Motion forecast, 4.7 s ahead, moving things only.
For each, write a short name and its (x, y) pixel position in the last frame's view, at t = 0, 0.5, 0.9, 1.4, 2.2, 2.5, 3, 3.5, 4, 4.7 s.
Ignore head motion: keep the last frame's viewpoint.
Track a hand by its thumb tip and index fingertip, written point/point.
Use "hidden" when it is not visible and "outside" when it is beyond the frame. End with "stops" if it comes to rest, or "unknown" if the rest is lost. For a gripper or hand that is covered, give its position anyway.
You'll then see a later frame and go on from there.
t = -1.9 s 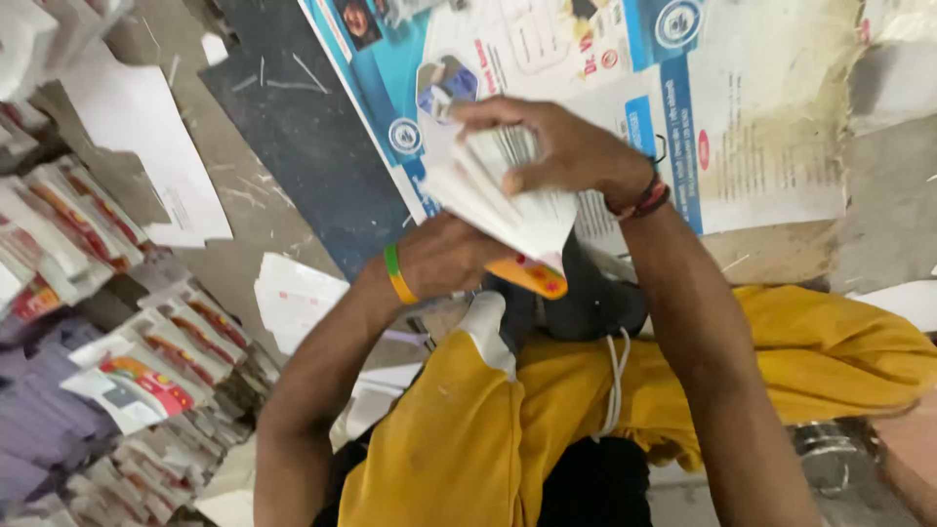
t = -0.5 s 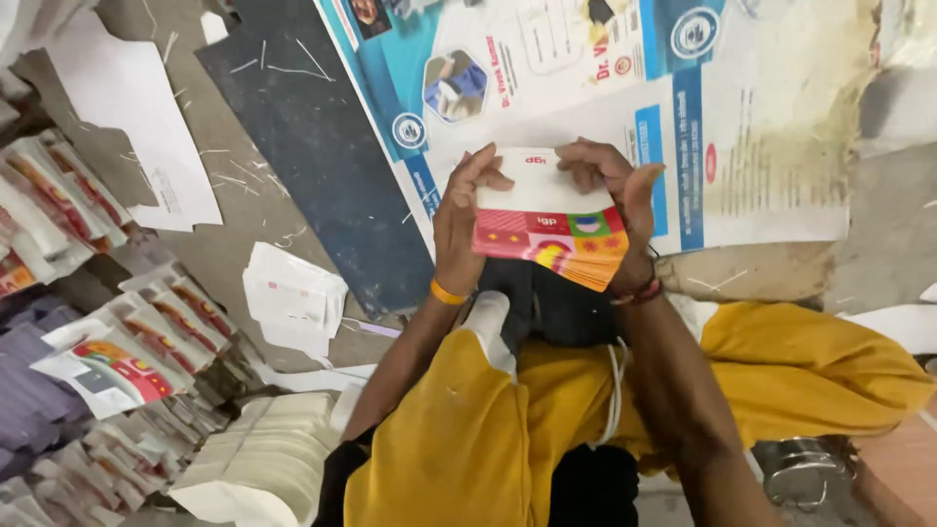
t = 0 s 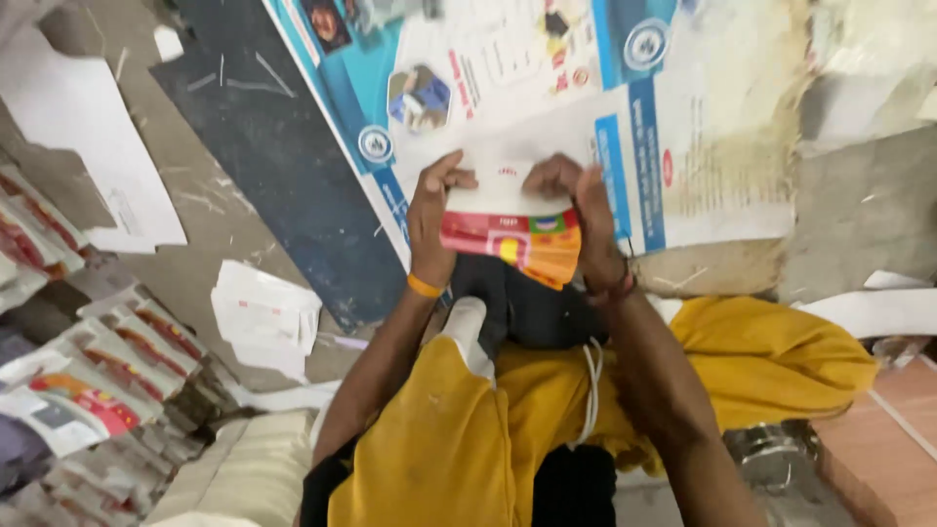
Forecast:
stack of white printed envelope blanks: (509, 217) (526, 197) (555, 234) (530, 228) (562, 197) (535, 126) (592, 103) (584, 95) (553, 133) (589, 119)
left hand: (431, 183)/(459, 156) (504, 224)/(411, 125) (535, 243)/(534, 228) (498, 229)/(515, 178) (513, 204)/(519, 162) (487, 141)/(503, 130) (504, 99)/(498, 61) (557, 173)/(593, 36) (562, 196)/(596, 70) (569, 186)/(620, 57)
right hand: (593, 166)/(534, 195) (606, 247)/(596, 226) (594, 196)/(605, 160) (520, 197)/(535, 176) (587, 197)/(622, 155) (564, 161)/(546, 144) (583, 156)/(614, 108) (589, 130)/(624, 103) (617, 84)/(631, 88) (650, 108)/(673, 136)

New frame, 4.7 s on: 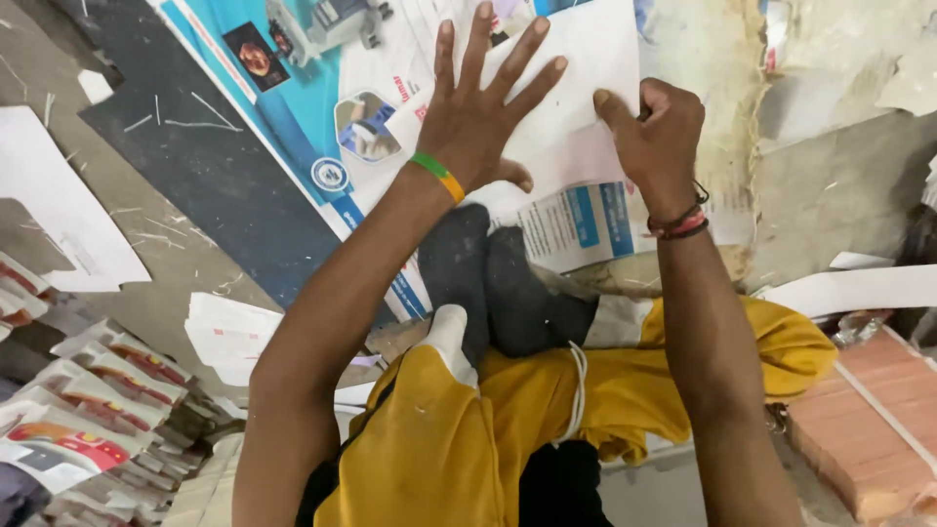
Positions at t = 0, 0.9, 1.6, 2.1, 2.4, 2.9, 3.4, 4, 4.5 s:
white glue sponge block: (802, 111) (802, 111) (817, 93) (844, 25) (788, 137) (854, 118) (529, 58) (482, 47) (490, 34)
left hand: (525, 187)/(564, 55) (519, 177)/(571, 39) (596, 67)/outside (590, 75)/outside (582, 80)/outside (516, 123)/(476, 58) (521, 159)/(461, 38) (521, 153)/(432, 44) (530, 161)/(445, 54)
right hand: (599, 105)/(625, 133) (564, 75)/(583, 88) (804, 112)/(875, 81) (830, 70)/(907, 30) (776, 165)/(814, 125) (923, 151)/(880, 76) (544, 119)/(572, 46) (542, 96)/(508, 58) (538, 88)/(515, 42)

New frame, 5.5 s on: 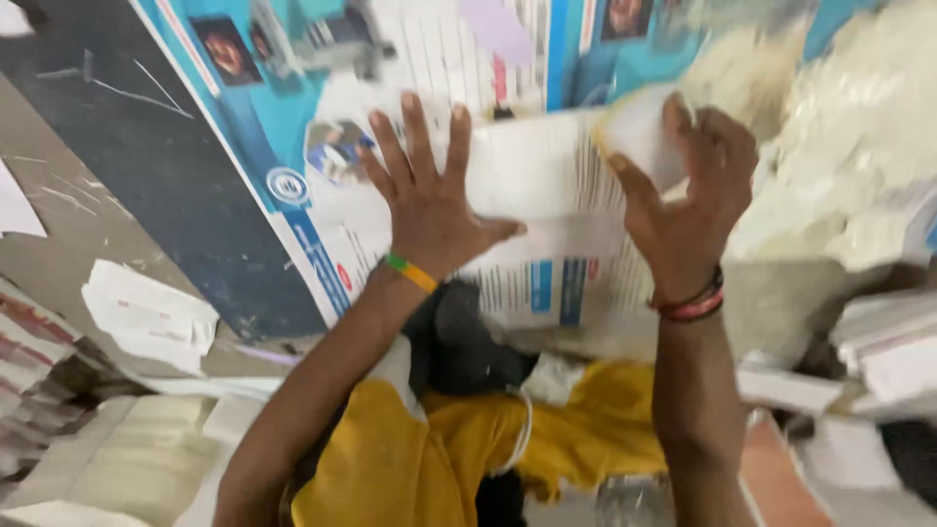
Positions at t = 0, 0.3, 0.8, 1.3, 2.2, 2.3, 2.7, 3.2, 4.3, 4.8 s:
stack of white printed envelope blanks: (520, 183) (520, 183) (520, 183) (520, 183) (520, 183) (520, 183) (546, 185) (547, 185) (532, 254) (532, 254)
smaller batch of white and pink envelope blanks: hidden hidden hidden hidden hidden hidden hidden hidden (350, 242) (159, 203)
white glue sponge block: (641, 138) (521, 186) (736, 197) (749, 76) (842, 285) (793, 235) (788, 273) stops
left hand: (519, 232)/(457, 109) (527, 237)/(469, 112) (518, 231)/(451, 111) (525, 226)/(456, 96) (524, 258)/(469, 122) (518, 200)/(473, 114) (495, 189)/(484, 162) (480, 214)/(456, 175) (248, 308)/(256, 264) (74, 241)/(21, 213)
right hand: (615, 160)/(672, 118) (530, 223)/(539, 179) (711, 208)/(723, 174) (673, 75)/(795, 20) (757, 255)/(838, 239) (773, 272)/(823, 254) (502, 305)/(510, 295) (460, 272)/(476, 254) (342, 305)/(346, 269) (490, 308)/(499, 300)

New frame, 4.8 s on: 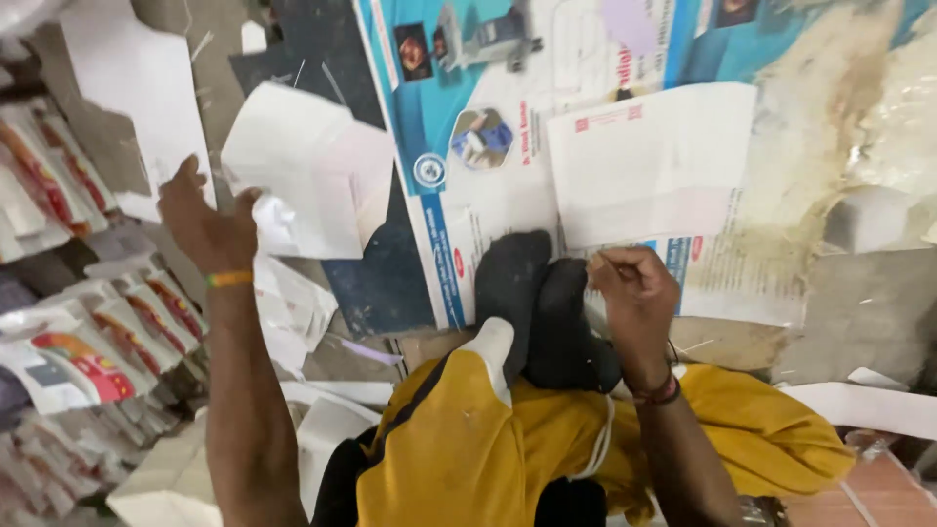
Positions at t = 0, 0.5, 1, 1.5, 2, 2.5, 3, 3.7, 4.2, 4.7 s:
stack of white printed envelope blanks: (649, 164) (666, 183) (665, 205) (719, 221) (624, 219) (593, 220) (589, 216) (588, 212) (589, 207) (578, 217)
left hand: (270, 199)/(243, 174) (609, 210)/(629, 175) (587, 221)/(578, 178) (595, 242)/(591, 174) (561, 184)/(597, 167) (549, 255)/(574, 241) (534, 252)/(556, 228) (538, 242)/(560, 215) (540, 237)/(562, 210) (536, 241)/(551, 216)
right hand: (592, 261)/(599, 256) (677, 255)/(678, 258) (678, 263)/(696, 244) (712, 250)/(753, 212) (592, 255)/(610, 239) (656, 229)/(645, 230) (641, 234)/(682, 186) (627, 240)/(654, 201) (635, 219)/(648, 202) (625, 232)/(654, 202)

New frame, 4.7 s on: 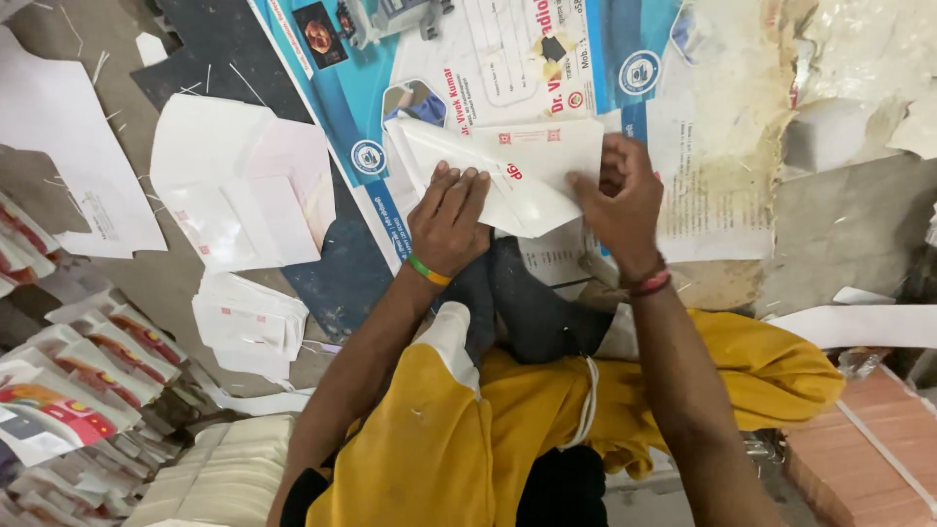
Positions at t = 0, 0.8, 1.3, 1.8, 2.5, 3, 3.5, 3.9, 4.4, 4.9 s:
stack of white printed envelope blanks: (505, 168) (504, 165) (504, 145) (492, 154) (491, 159) (494, 143) (483, 140) (488, 134) (482, 137) (480, 152)
left hand: (476, 201)/(485, 170) (471, 201)/(479, 173) (464, 191)/(478, 154) (467, 184)/(476, 157) (465, 198)/(464, 175) (467, 190)/(464, 168) (467, 182)/(458, 163) (472, 177)/(457, 157) (473, 175)/(455, 157) (472, 187)/(451, 167)
right hand: (575, 174)/(602, 137) (578, 182)/(596, 125) (590, 145)/(607, 127) (560, 175)/(570, 135) (558, 180)/(568, 124) (561, 136)/(580, 117) (559, 138)/(559, 120) (560, 127)/(575, 110) (548, 141)/(552, 116) (530, 180)/(540, 127)

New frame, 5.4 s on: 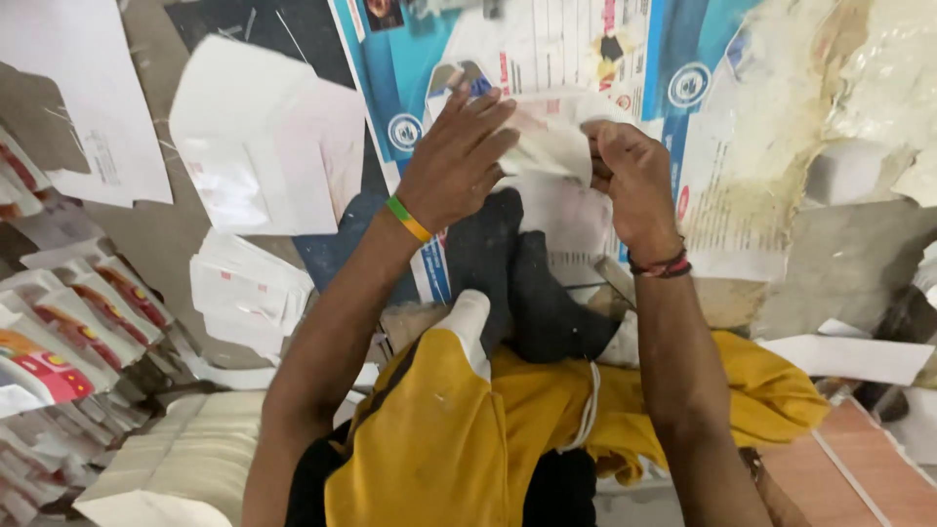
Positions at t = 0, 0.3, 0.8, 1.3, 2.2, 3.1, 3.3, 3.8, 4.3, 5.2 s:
stack of white printed envelope blanks: (530, 135) (527, 139) (525, 140) (521, 121) (519, 116) (519, 124) (519, 133) (515, 121) stops
left hand: (500, 175)/(507, 140) (473, 169)/(489, 151) (463, 171)/(478, 157) (460, 148)/(475, 129) (462, 153)/(474, 134) (462, 169)/(467, 149) (460, 177)/(466, 151) (465, 165)/(465, 143) (473, 158)/(463, 137) (472, 159)/(460, 132)
right hand: (601, 134)/(584, 131) (569, 155)/(566, 149) (568, 148)/(600, 111) (572, 131)/(592, 111) (572, 124)/(594, 105) (553, 141)/(583, 106) (551, 169)/(569, 110) (544, 140)/(577, 98) (560, 120)/(580, 98) (557, 124)/(579, 100)

